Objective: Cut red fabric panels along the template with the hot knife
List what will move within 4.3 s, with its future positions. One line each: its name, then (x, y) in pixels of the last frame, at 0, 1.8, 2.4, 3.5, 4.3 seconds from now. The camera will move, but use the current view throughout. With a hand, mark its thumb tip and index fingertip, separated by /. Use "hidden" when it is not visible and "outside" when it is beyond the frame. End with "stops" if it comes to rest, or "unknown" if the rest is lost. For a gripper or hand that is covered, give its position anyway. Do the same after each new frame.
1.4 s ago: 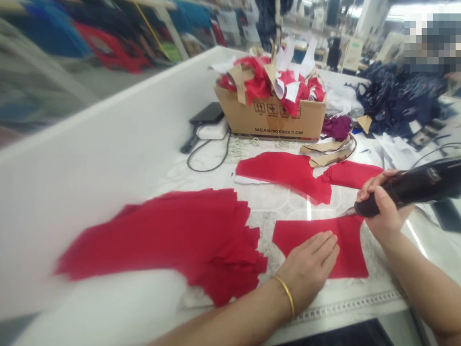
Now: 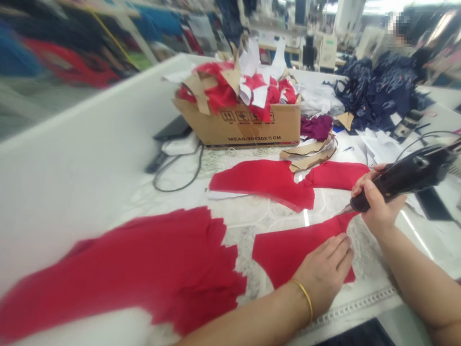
black handheld hot knife: (405, 176) (394, 175) hidden (420, 171) (420, 171)
red fabric panel: (304, 252) (308, 290) (238, 301) (131, 282) hidden
left hand: (344, 264)/(351, 250) (282, 292)/(274, 301) (198, 289)/(192, 296) (187, 251)/(216, 235) (317, 184)/(312, 189)
right hand: (362, 179)/(371, 172) (359, 189)/(362, 171) (303, 217)/(305, 221) (329, 225)/(323, 223) (330, 227)/(330, 230)

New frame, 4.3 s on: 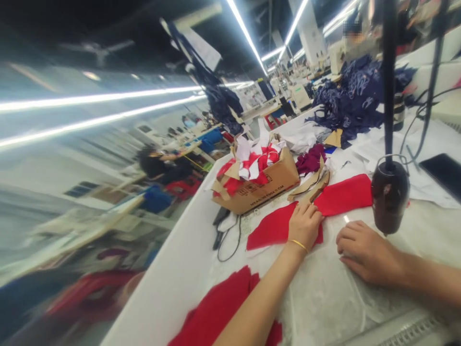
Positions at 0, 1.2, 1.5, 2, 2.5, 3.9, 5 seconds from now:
red fabric panel: (341, 196) (331, 282) (328, 283) (328, 283) (328, 283) (331, 281) (333, 279)
left hand: (322, 213)/(320, 218) (382, 333)/(364, 274) (411, 331)/(389, 272) (401, 313)/(385, 263) (418, 329)/(389, 270) (299, 259)/(308, 262) (307, 297)/(315, 297)
right hand: (342, 255)/(342, 259) (349, 220)/(344, 222) (350, 222)/(346, 219) (398, 246)/(371, 241) (355, 230)/(342, 223) (371, 262)/(373, 256) (395, 260)/(386, 252)

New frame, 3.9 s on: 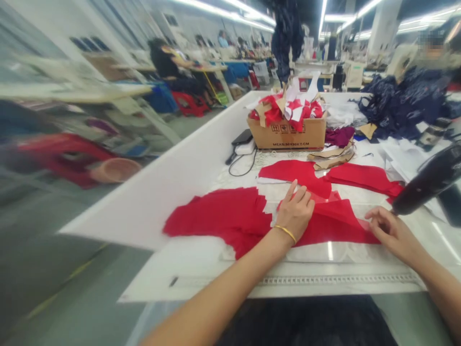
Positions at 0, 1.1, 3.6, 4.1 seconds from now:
black handheld hot knife: (428, 180) (428, 180) outside outside
left hand: (306, 200)/(309, 208) (306, 225)/(308, 231) (394, 297)/(390, 254) (399, 299)/(394, 254)
right hand: (367, 222)/(366, 222) (379, 234)/(372, 228) (407, 193)/(420, 190) (409, 195)/(424, 196)

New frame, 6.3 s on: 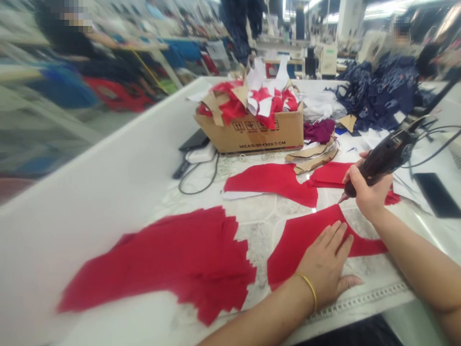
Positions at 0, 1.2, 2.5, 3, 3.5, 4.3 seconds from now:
black handheld hot knife: (383, 159) (357, 199) (268, 240) (258, 280) (293, 210) (315, 178)
right hand: (349, 166)/(356, 164) (339, 187)/(355, 173) (236, 253)/(251, 231) (236, 292)/(245, 257) (267, 218)/(278, 197) (277, 190)/(289, 176)

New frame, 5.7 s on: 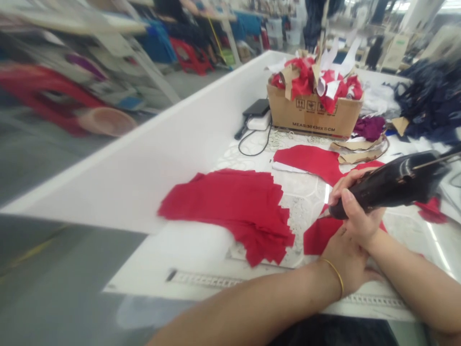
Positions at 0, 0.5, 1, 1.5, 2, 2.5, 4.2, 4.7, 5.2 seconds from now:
black handheld hot knife: (389, 184) (390, 190) (392, 189) (413, 168) (410, 168) (428, 169) (444, 196) (402, 238) (408, 246)
left hand: (388, 280)/(379, 233) (392, 276)/(379, 234) (390, 277)/(378, 233) (382, 273)/(369, 228) (383, 271)/(367, 229) (381, 270)/(367, 230) (350, 211)/(351, 210) unknown
right hand: (340, 191)/(351, 179) (337, 200)/(347, 179) (343, 196)/(353, 180) (376, 166)/(384, 158) (368, 169)/(377, 165) (391, 167)/(396, 166) (418, 189)/(428, 181) (363, 240)/(372, 219) (370, 240)/(381, 227)

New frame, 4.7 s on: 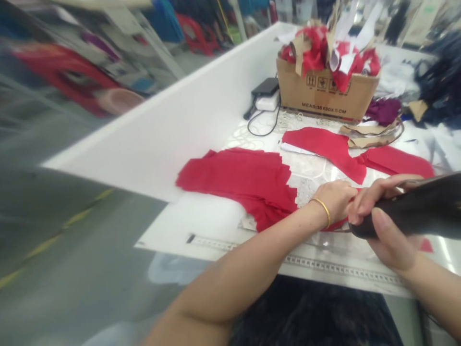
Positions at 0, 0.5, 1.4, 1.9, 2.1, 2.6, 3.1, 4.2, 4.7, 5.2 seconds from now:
black handheld hot knife: (414, 209) (419, 217) outside outside outside outside outside outside outside hidden
red fabric panel: (347, 217) (347, 217) (347, 217) (347, 217) (347, 217) (347, 217) (347, 217) (347, 217) (357, 210) (340, 204)
right hand: (372, 211)/(384, 191) (379, 212)/(391, 200) (436, 210)/(453, 200) outside outside outside outside outside outside (381, 223)/(388, 222)

